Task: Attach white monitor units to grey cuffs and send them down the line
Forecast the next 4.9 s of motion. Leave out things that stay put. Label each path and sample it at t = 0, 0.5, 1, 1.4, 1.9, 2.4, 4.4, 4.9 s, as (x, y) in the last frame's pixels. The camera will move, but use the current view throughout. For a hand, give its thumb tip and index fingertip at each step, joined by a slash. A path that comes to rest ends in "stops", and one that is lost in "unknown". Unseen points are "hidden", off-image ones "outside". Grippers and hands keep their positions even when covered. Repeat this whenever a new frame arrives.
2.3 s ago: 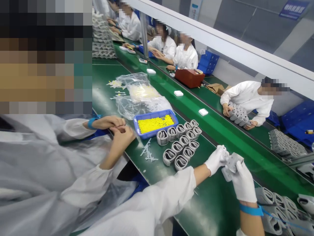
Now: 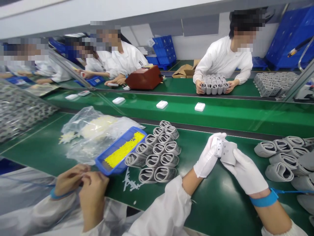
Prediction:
white monitor unit: (219, 148) (219, 147) (228, 147) (232, 155) (236, 161) (240, 157) (222, 123) outside
rolled grey cuff: (229, 153) (228, 153) (231, 154) (236, 153) (235, 160) (231, 161) (221, 128) outside
left hand: (217, 144)/(220, 134) (220, 146)/(225, 135) (225, 152)/(223, 133) (222, 148)/(225, 140) (232, 157)/(231, 151) (226, 151)/(227, 145) unknown
right hand: (233, 148)/(227, 141) (231, 148)/(227, 142) (228, 151)/(228, 141) (229, 156)/(228, 141) (230, 162)/(220, 151) (238, 150)/(231, 141) (229, 114)/(227, 114) (278, 168)/(281, 153)

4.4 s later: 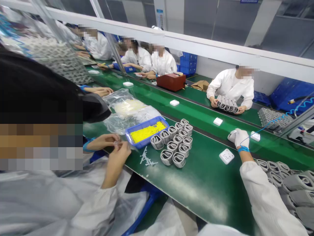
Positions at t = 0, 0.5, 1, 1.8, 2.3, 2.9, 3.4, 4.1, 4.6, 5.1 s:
white monitor unit: (234, 133) (293, 147) stops
white monitor unit: (226, 156) (226, 156) (226, 156) (229, 155) (225, 148) (227, 147) (238, 148) (235, 152) (232, 151) (240, 150)
rolled grey cuff: (232, 137) (292, 152) stops
rolled grey cuff: hidden (278, 183) (277, 188) (267, 159) (274, 161) (257, 147) (256, 149) (262, 152) (253, 152) (257, 154)
right hand: (236, 130)/(234, 130) (267, 176)/(271, 168) (252, 182)/(257, 174) (242, 149)/(237, 146) (242, 149)/(235, 147) (232, 151)/(228, 146) (231, 152)/(228, 148) (228, 155)/(229, 146) (226, 159)/(223, 149) (231, 157)/(229, 147)

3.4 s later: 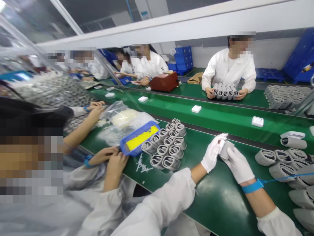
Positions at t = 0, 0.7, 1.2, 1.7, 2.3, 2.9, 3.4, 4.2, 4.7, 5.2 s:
white monitor unit: (221, 145) (224, 148) (219, 148) (227, 146) (230, 151) (225, 160) (214, 151) (203, 110) (207, 106) (207, 106)
rolled grey cuff: (227, 151) (240, 152) (230, 152) (234, 156) (234, 164) (225, 157) (208, 143) (199, 114) (205, 110) (205, 110)
left hand: (218, 143)/(225, 138) (222, 143)/(221, 138) (221, 148)/(220, 146) (220, 145)/(218, 142) (225, 152)/(221, 147) (224, 144)/(223, 137) (222, 144)/(215, 136) (212, 135)/(215, 132) (184, 139)/(188, 132) (209, 134)/(213, 133)
right hand: (225, 146)/(223, 141) (223, 150)/(225, 139) (222, 155)/(217, 144) (226, 151)/(224, 141) (225, 152)/(223, 143) (229, 148)/(226, 138) (225, 150)/(222, 143) (215, 115)/(214, 114) unknown

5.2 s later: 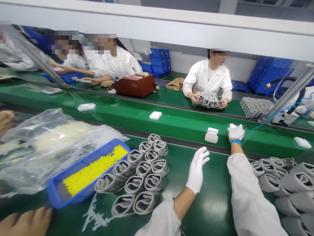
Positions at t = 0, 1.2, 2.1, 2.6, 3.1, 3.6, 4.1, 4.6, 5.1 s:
white monitor unit: hidden (216, 191) (219, 198) (226, 189) (228, 191) (210, 167) (209, 163) (213, 169) (225, 183)
rolled grey cuff: hidden hidden (240, 170) (215, 172) (214, 174) (215, 172) (215, 172) (216, 173) (218, 175)
left hand: (201, 153)/(204, 148) (214, 155)/(212, 150) (212, 152)/(213, 151) (204, 149)/(211, 151) (207, 153)/(209, 150) (65, 206)/(86, 219) (39, 218)/(44, 219) (74, 217)/(108, 216) (220, 169)/(223, 160)

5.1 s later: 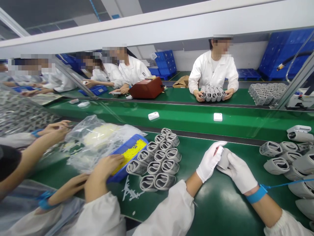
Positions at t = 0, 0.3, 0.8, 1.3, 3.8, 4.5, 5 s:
white monitor unit: (219, 153) (220, 155) (222, 153) (216, 156) (214, 144) (231, 131) (242, 122)
white monitor unit: (154, 116) (154, 116) (154, 116) (154, 116) (154, 116) (154, 116) (190, 111)
rolled grey cuff: (224, 159) (226, 160) (226, 152) (223, 158) (215, 137) (231, 133) (242, 129)
left hand: (224, 153)/(228, 145) (227, 156)/(228, 142) (124, 160)/(124, 166) (217, 157)/(218, 157) (220, 147)/(208, 132) (211, 140)/(207, 133) (109, 175)/(97, 184)
right hand: (227, 153)/(223, 149) (228, 153)/(224, 149) (226, 159)/(225, 146) (223, 164)/(219, 151) unknown

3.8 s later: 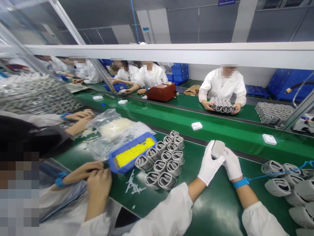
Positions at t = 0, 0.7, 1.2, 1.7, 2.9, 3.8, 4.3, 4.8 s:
white monitor unit: (216, 155) (234, 145) (247, 138) stops
white monitor unit: (197, 126) (197, 126) (203, 119) (215, 141) hidden (226, 150) (224, 153) (227, 158)
rolled grey cuff: (218, 149) (234, 147) (246, 145) stops
rolled grey cuff: hidden hidden hidden hidden (246, 175) (222, 163) (223, 165) (225, 168)
left hand: (223, 158)/(214, 142) (216, 150)/(212, 143) (120, 167)/(109, 173) (178, 150)/(187, 145) (215, 144)/(225, 152) (212, 148)/(216, 143) (218, 154)/(222, 147) (224, 160)/(228, 152)

